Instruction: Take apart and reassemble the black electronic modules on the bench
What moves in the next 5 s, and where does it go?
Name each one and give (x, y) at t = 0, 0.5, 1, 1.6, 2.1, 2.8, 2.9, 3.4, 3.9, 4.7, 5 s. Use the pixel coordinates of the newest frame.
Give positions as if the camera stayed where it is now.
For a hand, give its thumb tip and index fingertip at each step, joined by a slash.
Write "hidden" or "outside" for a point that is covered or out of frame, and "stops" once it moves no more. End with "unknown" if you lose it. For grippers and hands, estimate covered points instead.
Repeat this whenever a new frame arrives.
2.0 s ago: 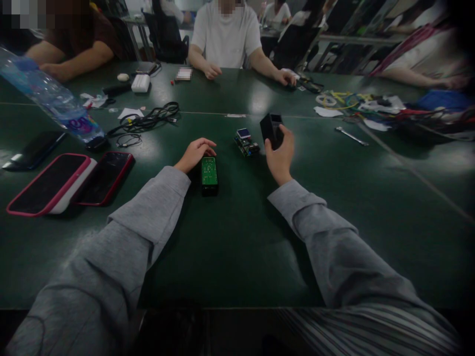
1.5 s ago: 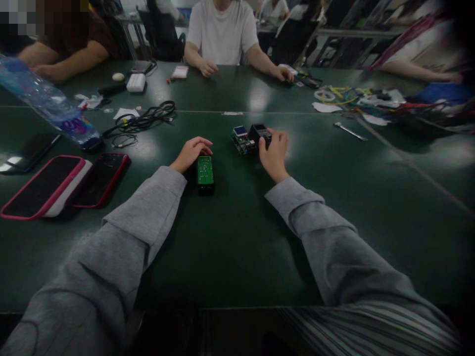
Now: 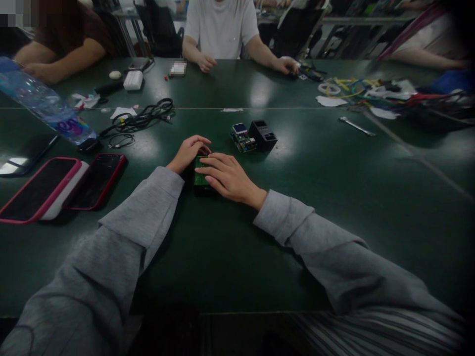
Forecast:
left hand: (203, 144)/(209, 143) (203, 144)/(209, 143) (203, 144)/(209, 143) (203, 144)/(209, 143) (202, 144)/(209, 144) (202, 144)/(209, 144) (202, 144)/(209, 144) (202, 144)/(209, 144) (202, 144)/(209, 144) (193, 137)/(198, 136) (190, 150)/(198, 146)

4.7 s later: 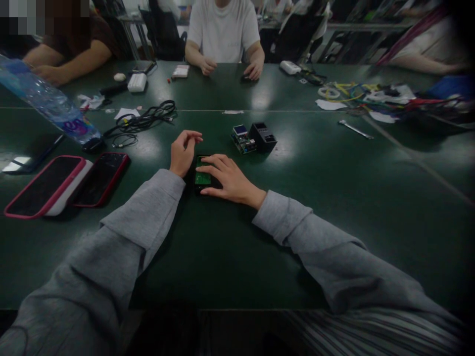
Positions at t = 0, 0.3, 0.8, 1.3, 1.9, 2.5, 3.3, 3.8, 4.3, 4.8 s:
black plastic module casing: (202, 186) (202, 186) (202, 186) (202, 186) (202, 186) (198, 174) (208, 162) (200, 157) (209, 153) (223, 145)
green circuit board with small display: (203, 173) (203, 173) (203, 173) (203, 173) (203, 173) (200, 164) (209, 157) (203, 159) (196, 162) (206, 163)
left hand: (194, 137)/(200, 136) (192, 149)/(199, 146) (224, 187)/(227, 175) (219, 177)/(220, 171) (196, 148)/(193, 140) (200, 155)/(199, 145) (201, 152)/(193, 135) (192, 142)/(211, 157) (187, 141)/(211, 157) (204, 150)/(206, 150)
right hand: (200, 194)/(196, 170) (201, 189)/(200, 164) (247, 153)/(246, 140) (242, 160)/(238, 149) (241, 158)/(236, 147) (202, 181)/(205, 158) (217, 161)/(220, 147) (203, 183)/(195, 162) (213, 168)/(216, 140) (224, 148)/(224, 134)

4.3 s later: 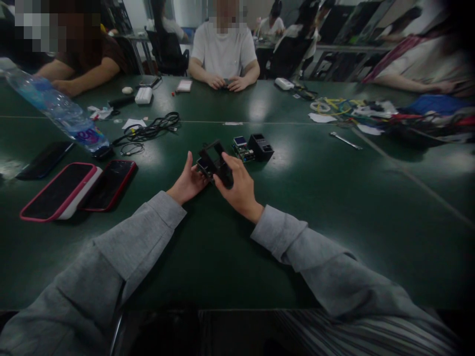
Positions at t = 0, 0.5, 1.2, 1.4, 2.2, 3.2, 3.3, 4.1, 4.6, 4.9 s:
black plastic module casing: (217, 163) (226, 155) stops
green circuit board with small display: (203, 170) (212, 171) (207, 157) (208, 156) (204, 157) (202, 150) stops
left hand: (194, 151)/(215, 166) (208, 159)/(209, 159) (202, 143)/(203, 147) (199, 144)/(201, 144) (214, 174)/(213, 160) (204, 165)/(205, 155) stops
right hand: (217, 176)/(220, 151) (226, 157)/(226, 145) (225, 157)/(222, 152) (224, 158)/(221, 152) (227, 159)/(220, 154) (223, 171)/(216, 154) (228, 166)/(222, 152) (258, 158)/(255, 149) (258, 166)/(257, 157) (259, 163)/(263, 147)

